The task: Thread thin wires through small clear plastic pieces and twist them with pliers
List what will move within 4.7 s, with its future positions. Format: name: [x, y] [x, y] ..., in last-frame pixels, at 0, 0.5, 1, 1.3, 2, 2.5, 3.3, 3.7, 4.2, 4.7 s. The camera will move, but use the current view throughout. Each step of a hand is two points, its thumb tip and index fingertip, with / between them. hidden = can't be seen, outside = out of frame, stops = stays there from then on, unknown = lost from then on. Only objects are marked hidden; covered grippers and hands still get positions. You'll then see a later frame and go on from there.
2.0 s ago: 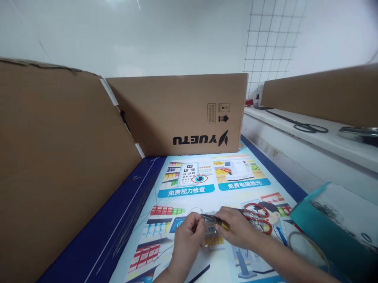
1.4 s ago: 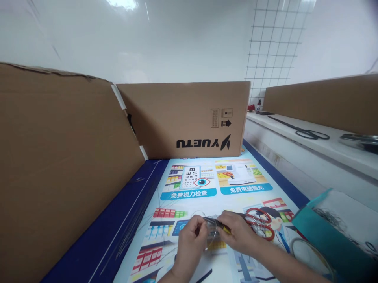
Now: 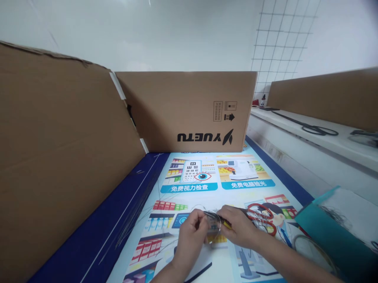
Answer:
yellow-handled pliers: [221, 219] [222, 220] [223, 220] [223, 219] [222, 218] [221, 219] [223, 219] [226, 213] [222, 215] [230, 203]
silver wire ring: [211, 228] [211, 227] [213, 228] [214, 229] [213, 226] [211, 226] [211, 224] [214, 222] [213, 221] [208, 214]
left hand: [208, 217]/[206, 224] [210, 217]/[209, 226] [210, 216]/[210, 225] [210, 215]/[210, 224] [209, 215]/[208, 224] [209, 214]/[207, 223] [209, 215]/[209, 224] [211, 214]/[214, 223] [207, 209]/[208, 222] [205, 207]/[206, 205]
right hand: [221, 223]/[219, 223] [221, 224]/[221, 225] [222, 225]/[222, 226] [222, 225]/[221, 225] [222, 225]/[221, 225] [221, 224]/[219, 224] [221, 223]/[222, 225] [224, 216]/[222, 218] [222, 220]/[218, 217] [227, 208]/[228, 205]

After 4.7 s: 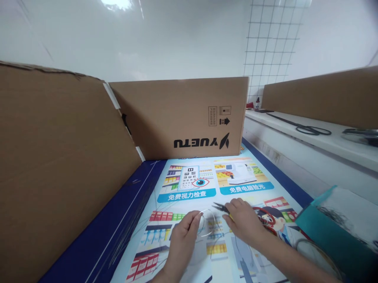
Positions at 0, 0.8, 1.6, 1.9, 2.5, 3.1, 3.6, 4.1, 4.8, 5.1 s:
yellow-handled pliers: [228, 210] hidden [249, 197] stops
silver wire ring: [206, 223] [214, 232] [217, 233] [215, 233] [217, 235] [218, 233] [216, 231] [213, 231] stops
left hand: [202, 216]/[204, 214] [208, 223]/[212, 227] [209, 223]/[214, 236] [211, 221]/[212, 232] [211, 224]/[217, 231] [210, 226]/[216, 230] [208, 222]/[213, 235] [203, 216]/[205, 230] [205, 218]/[212, 228] [208, 223]/[212, 232]
right hand: [226, 215]/[227, 212] [238, 199]/[236, 196] [218, 221]/[217, 228] [218, 222]/[220, 229] [220, 221]/[221, 228] [222, 218]/[224, 225] [222, 215]/[221, 223] [221, 217]/[221, 226] [220, 219]/[217, 231] [223, 214]/[219, 225]

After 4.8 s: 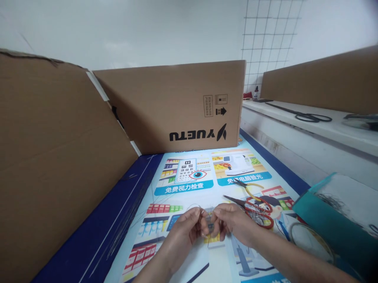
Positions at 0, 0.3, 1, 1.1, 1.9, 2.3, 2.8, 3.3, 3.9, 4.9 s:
left hand: [201, 208]/[207, 218] [203, 214]/[207, 222] [200, 210]/[202, 217] [201, 209]/[203, 218] [205, 212]/[204, 212] [199, 209]/[203, 209] [202, 211]/[206, 220] [202, 213]/[201, 218] [206, 213]/[203, 225] [205, 213]/[209, 224]
right hand: [216, 209]/[213, 220] [219, 204]/[215, 215] [218, 207]/[214, 218] [220, 205]/[214, 217] [214, 217]/[216, 223] [214, 212]/[216, 218] [215, 209]/[218, 213] [219, 207]/[218, 207] [217, 209]/[214, 221] [216, 212]/[217, 219]

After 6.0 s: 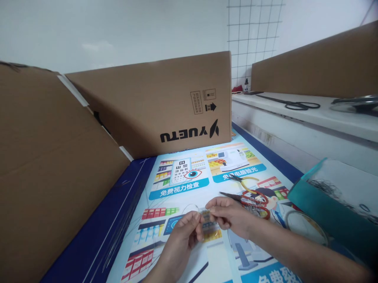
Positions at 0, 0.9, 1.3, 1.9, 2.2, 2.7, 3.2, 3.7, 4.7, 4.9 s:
left hand: [199, 213]/[203, 224] [197, 212]/[204, 213] [199, 213]/[206, 215] [198, 210]/[205, 216] [197, 209]/[203, 216] [194, 208]/[201, 213] [200, 212]/[206, 223] [202, 213]/[206, 231] [197, 211]/[207, 215] [202, 215]/[206, 223]
right hand: [212, 211]/[210, 208] [215, 203]/[213, 203] [212, 207]/[213, 214] [212, 206]/[210, 219] [210, 211]/[213, 218] [211, 204]/[213, 213] [211, 203]/[213, 213] [207, 211]/[213, 217] [213, 201]/[218, 209] [210, 206]/[213, 213]

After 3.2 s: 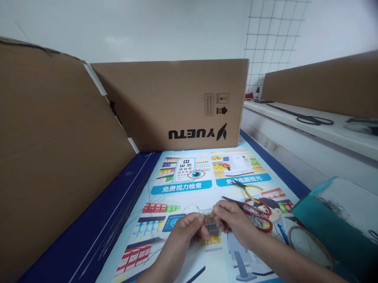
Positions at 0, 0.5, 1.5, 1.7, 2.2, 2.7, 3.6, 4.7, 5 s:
silver wire ring: [211, 226] [212, 233] [209, 224] [213, 227] [210, 229] [205, 232] [209, 227] [189, 214] [189, 213]
left hand: [203, 214]/[208, 226] [206, 216]/[208, 235] [201, 213]/[210, 218] [206, 218]/[208, 226] [204, 216]/[205, 227] [204, 221]/[203, 232] [202, 218]/[206, 224] [176, 196]/[178, 201] [182, 203]/[184, 207]
right hand: [215, 206]/[216, 218] [210, 215]/[215, 221] [217, 205]/[221, 214] [214, 210]/[216, 217] [212, 215]/[216, 221] [210, 223]/[209, 222] [216, 212]/[218, 216] [218, 207]/[217, 213] [214, 211]/[212, 216]

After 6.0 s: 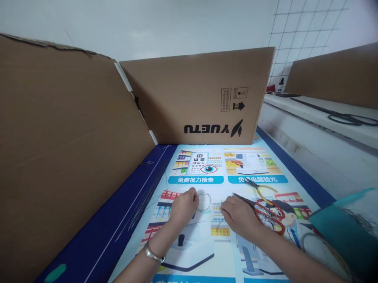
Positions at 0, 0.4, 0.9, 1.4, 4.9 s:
small bent wire piece: [221, 218] [223, 215] [221, 217] [223, 217] [216, 281]
left hand: [197, 196]/[196, 199] [194, 190]/[195, 194] [164, 193]/[166, 194] [156, 191]/[161, 190] unknown
right hand: [225, 209]/[224, 214] [230, 211]/[224, 213] [234, 212]/[223, 211] [234, 211]/[224, 211] outside/[210, 273]

